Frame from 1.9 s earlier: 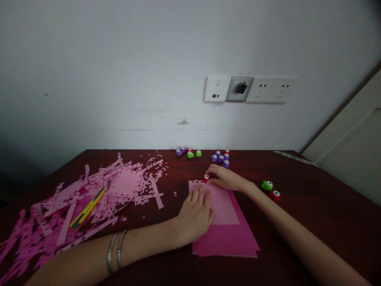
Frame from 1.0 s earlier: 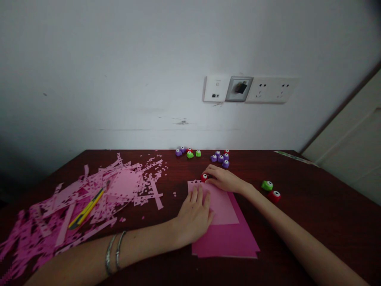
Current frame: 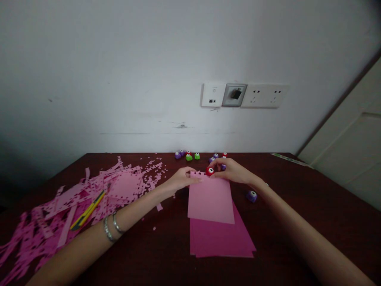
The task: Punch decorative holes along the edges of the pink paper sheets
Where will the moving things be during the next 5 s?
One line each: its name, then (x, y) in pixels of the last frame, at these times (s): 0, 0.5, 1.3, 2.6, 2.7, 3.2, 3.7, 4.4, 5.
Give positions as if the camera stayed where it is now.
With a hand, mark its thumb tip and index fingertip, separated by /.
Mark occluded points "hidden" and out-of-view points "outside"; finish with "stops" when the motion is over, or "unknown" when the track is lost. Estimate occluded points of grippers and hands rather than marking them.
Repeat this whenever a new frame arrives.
red craft punch: (210, 172) (206, 172) (211, 167) (245, 180) stops
light pink paper sheet: (210, 198) (209, 197) (209, 205) (215, 218) (215, 218) (214, 219) (211, 216) stops
left hand: (202, 180)/(199, 173) (205, 184)/(204, 180) (206, 190)/(207, 186) (219, 260)/(220, 226) (218, 259)/(220, 227) (216, 256)/(219, 229) (214, 256)/(217, 227) (181, 157)/(183, 159) (185, 158)/(188, 160)
right hand: (211, 176)/(209, 170) (208, 175)/(206, 170) (212, 171)/(210, 166) (245, 180)/(247, 179) (245, 179)/(245, 176) (231, 205)/(229, 186) (228, 206)/(223, 187) (202, 165)/(201, 165) (188, 159)/(193, 159)

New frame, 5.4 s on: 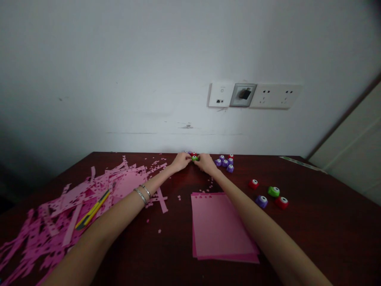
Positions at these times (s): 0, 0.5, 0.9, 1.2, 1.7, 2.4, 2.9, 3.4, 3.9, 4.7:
light pink paper sheet: (217, 222) (217, 222) (217, 222) (217, 222) (218, 222) (218, 222) (213, 220) (210, 215) (211, 213) (210, 208)
green craft punch: (195, 158) (207, 175) (212, 187) stops
left hand: (192, 160)/(194, 161) (206, 178)/(206, 174) (212, 190)/(210, 185) (211, 190)/(209, 182) (200, 209)/(195, 195) (198, 206)/(198, 194) (197, 195)/(196, 197) (192, 190)/(195, 192) (193, 189)/(196, 190) (192, 186)/(195, 188)
right hand: (194, 161)/(196, 162) (209, 179)/(207, 178) (216, 190)/(212, 190) (218, 190)/(212, 185) (228, 201)/(224, 196) (226, 201)/(226, 196) (224, 193)/(223, 195) (224, 191)/(222, 194) (224, 189)/(222, 192) (223, 186)/(222, 189)

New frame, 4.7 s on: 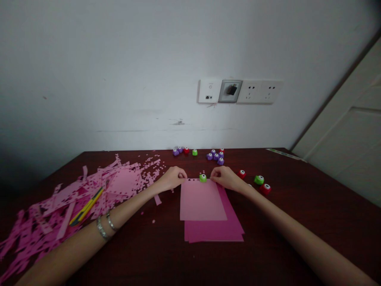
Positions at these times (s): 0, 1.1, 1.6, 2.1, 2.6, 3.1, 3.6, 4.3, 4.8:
green craft punch: (202, 178) (203, 179) (203, 178) (202, 179) (202, 179) (202, 178) (217, 166) (251, 201) (252, 203)
left hand: (185, 179)/(187, 181) (209, 176)/(198, 179) (209, 177)/(198, 180) (206, 175)/(197, 179) (204, 205)/(208, 200) (202, 206)/(210, 195) stops
right hand: (214, 178)/(212, 180) (199, 176)/(211, 184) (197, 178)/(212, 183) (200, 176)/(212, 180) (205, 179)/(204, 176) (206, 180)/(201, 176) (217, 170)/(219, 169) (251, 204)/(256, 207) (247, 191)/(251, 194)

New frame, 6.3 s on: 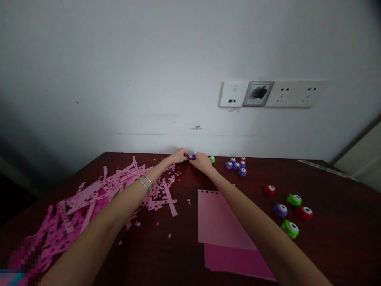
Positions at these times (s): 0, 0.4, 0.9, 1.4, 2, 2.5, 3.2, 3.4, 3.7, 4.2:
light pink paper sheet: (220, 217) (220, 217) (220, 217) (220, 217) (222, 216) (222, 216) (220, 215) (219, 213) (217, 211) (217, 209)
purple craft punch: (192, 157) (198, 157) (224, 181) (223, 186) stops
left hand: (187, 159)/(190, 161) (198, 162)/(199, 160) (223, 186)/(222, 180) (223, 192)/(220, 185) (212, 193)/(207, 190) (206, 193)/(204, 191) (205, 192)/(203, 192) (204, 191)/(202, 191) (203, 189)/(201, 189) (202, 188)/(201, 187)
right hand: (191, 161)/(195, 159) (201, 162)/(202, 162) (227, 186)/(225, 184) (228, 190)/(224, 187) (233, 190)/(234, 191) (233, 195)/(234, 193) (233, 192)/(235, 195) (233, 191)/(234, 194) (232, 189)/(234, 192) (231, 186)/(233, 190)

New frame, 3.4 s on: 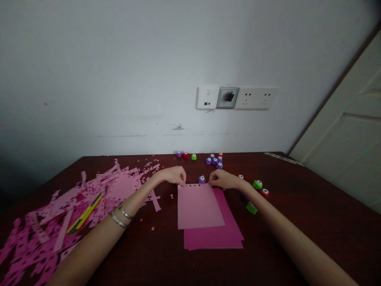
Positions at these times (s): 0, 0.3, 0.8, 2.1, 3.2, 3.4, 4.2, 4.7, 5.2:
light pink paper sheet: (199, 204) (197, 203) (197, 201) (198, 201) (198, 201) (198, 201) (204, 212) (206, 213) (206, 215)
purple craft punch: (202, 180) (202, 180) (202, 180) (201, 180) (201, 180) (202, 179) (234, 191) (237, 194) (238, 194)
left hand: (185, 186)/(184, 186) (184, 184)/(183, 184) (184, 183)/(183, 183) (206, 179)/(197, 182) (216, 230)/(208, 200) (216, 230)/(208, 201) (224, 252)/(220, 215) (224, 254)/(223, 219) (211, 172)/(212, 173)
right hand: (211, 184)/(212, 186) (209, 182)/(211, 185) (209, 179)/(210, 183) (197, 177)/(208, 187) (203, 181)/(201, 175) (204, 183)/(202, 179) (234, 194)/(235, 190) (236, 194)/(236, 189) (227, 169)/(228, 169)

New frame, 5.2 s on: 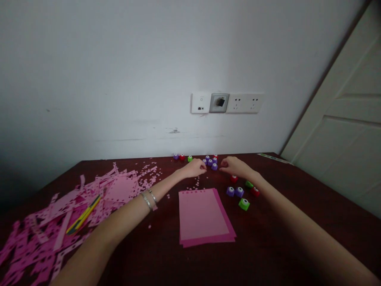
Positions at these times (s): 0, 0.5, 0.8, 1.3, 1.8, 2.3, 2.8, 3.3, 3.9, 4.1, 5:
purple craft punch: (214, 166) (215, 166) (214, 167) (213, 166) (206, 174) (202, 183) stops
left hand: (205, 172)/(207, 173) (212, 169)/(213, 169) (211, 168)/(212, 169) (211, 169)/(213, 169) (204, 176)/(204, 173) (201, 187)/(200, 183) (197, 185)/(194, 181) (185, 199)/(181, 194) (183, 200)/(179, 195) (183, 200)/(179, 195) (186, 192)/(182, 193)
right hand: (221, 169)/(222, 169) (216, 168)/(221, 171) (217, 169)/(220, 170) (216, 169)/(218, 168) (210, 176)/(209, 175) (206, 186)/(204, 183) (208, 186)/(206, 180) (214, 196)/(212, 191) (214, 197)/(213, 191) (214, 197)/(214, 191) (209, 189)/(212, 194)

